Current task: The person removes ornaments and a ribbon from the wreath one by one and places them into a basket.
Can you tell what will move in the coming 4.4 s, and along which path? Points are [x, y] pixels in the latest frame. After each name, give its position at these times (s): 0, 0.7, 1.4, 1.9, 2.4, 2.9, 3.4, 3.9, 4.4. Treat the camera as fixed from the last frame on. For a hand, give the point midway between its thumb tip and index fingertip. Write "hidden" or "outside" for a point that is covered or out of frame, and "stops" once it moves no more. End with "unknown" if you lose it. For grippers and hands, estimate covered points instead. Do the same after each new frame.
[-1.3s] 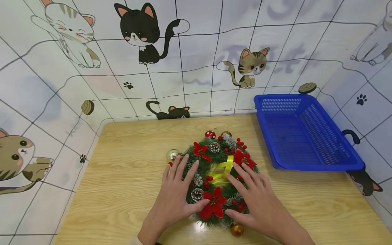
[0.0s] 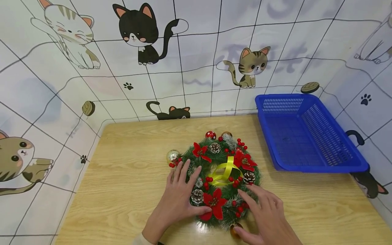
green Christmas wreath with red flowers: [218, 180] [218, 173] [215, 166] [213, 163] stops
orange-gold bauble: [236, 230] [239, 219] [236, 207] [235, 203] [235, 199] [236, 196] [241, 190] [244, 184] [247, 180]
large shiny gold bauble: [173, 157] [173, 154] [170, 149] [169, 148] [168, 147] [167, 147] [167, 147] [167, 148] [166, 151]
left hand: [208, 187] [209, 181] [205, 174] unknown
right hand: [237, 210] [239, 207] [244, 201] [238, 200] [236, 199] [237, 197] [241, 191] [244, 185] [248, 181]

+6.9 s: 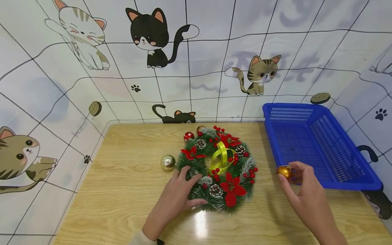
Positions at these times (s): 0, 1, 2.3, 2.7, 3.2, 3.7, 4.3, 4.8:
orange-gold bauble: [284, 171] [295, 167] [307, 164] [310, 163] [311, 164] [302, 162] stops
small pale gold bauble: hidden hidden [196, 214] [198, 216] [198, 216] [198, 216] [209, 217] [213, 216]
large shiny gold bauble: [168, 163] [167, 164] [170, 161] [171, 162] [171, 164] [170, 164] [167, 173] [167, 176]
right hand: [289, 171] [300, 166] [310, 167] [311, 165] [312, 164] [312, 162] [308, 165] [303, 165]

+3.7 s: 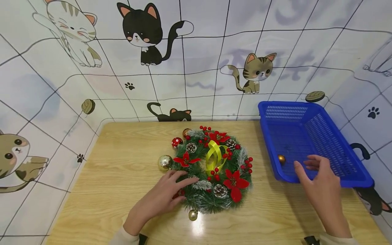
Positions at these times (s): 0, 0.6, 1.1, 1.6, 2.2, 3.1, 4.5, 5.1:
green Christmas wreath with red flowers: [212, 170] [209, 169] [208, 167] [204, 165] stops
small pale gold bauble: [193, 215] [203, 216] [208, 215] [214, 211] [218, 207] [223, 204] [230, 199] [232, 198]
large shiny gold bauble: [165, 163] [161, 172] [161, 175] [159, 180] [161, 182] [164, 185] [168, 191] [171, 193]
left hand: [195, 189] [200, 191] [203, 190] [206, 188] [209, 186] [211, 184] [216, 182] [218, 182]
right hand: [306, 161] [302, 163] [297, 164] [287, 167] [280, 170] [252, 182] [234, 194] [232, 195]

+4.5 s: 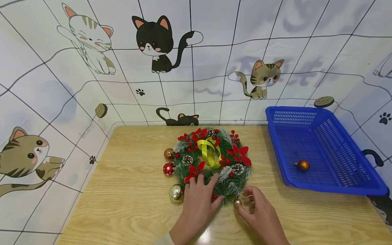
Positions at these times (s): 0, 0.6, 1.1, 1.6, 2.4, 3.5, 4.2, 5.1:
small pale gold bauble: [238, 203] [239, 203] [241, 202] [244, 196] [256, 189] [269, 181] [278, 175] [292, 169]
large shiny gold bauble: [177, 193] [179, 195] [181, 198] [185, 199] stops
left hand: [223, 186] [226, 186] [228, 186] [230, 186] [216, 187] [195, 173] [191, 170] [192, 168]
right hand: [241, 199] [240, 199] [240, 199] [245, 195] [256, 187] [270, 179] [280, 174] [293, 167]

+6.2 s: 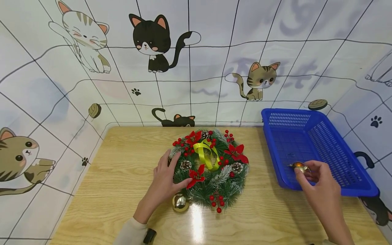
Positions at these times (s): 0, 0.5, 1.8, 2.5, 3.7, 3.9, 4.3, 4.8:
large shiny gold bauble: [180, 203] [180, 203] [180, 203] [182, 204] [188, 209] [191, 210] [195, 211] [201, 211]
left hand: [188, 165] [190, 165] [190, 169] [190, 171] [194, 172] [195, 173] [196, 175] [198, 177]
right hand: [304, 168] [306, 168] [300, 168] [300, 170] [281, 178] [279, 178] [273, 181] [268, 185]

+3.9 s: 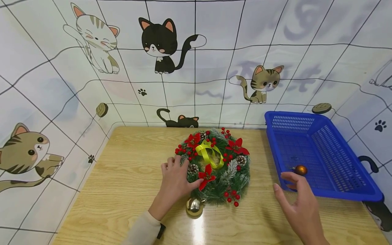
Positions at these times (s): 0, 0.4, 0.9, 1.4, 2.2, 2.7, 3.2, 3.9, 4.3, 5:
large shiny gold bauble: [194, 208] [198, 209] [204, 209] [210, 209] [222, 208] [226, 208] [231, 205] [236, 201] [238, 200] [244, 196]
left hand: [198, 173] [199, 175] [201, 177] [203, 180] [209, 183] [206, 187] [210, 187] [213, 185] [213, 183] [208, 176]
right hand: [281, 179] [276, 182] [270, 186] [266, 188] [255, 192] [245, 197] [241, 199] [237, 199] [237, 200] [243, 195]

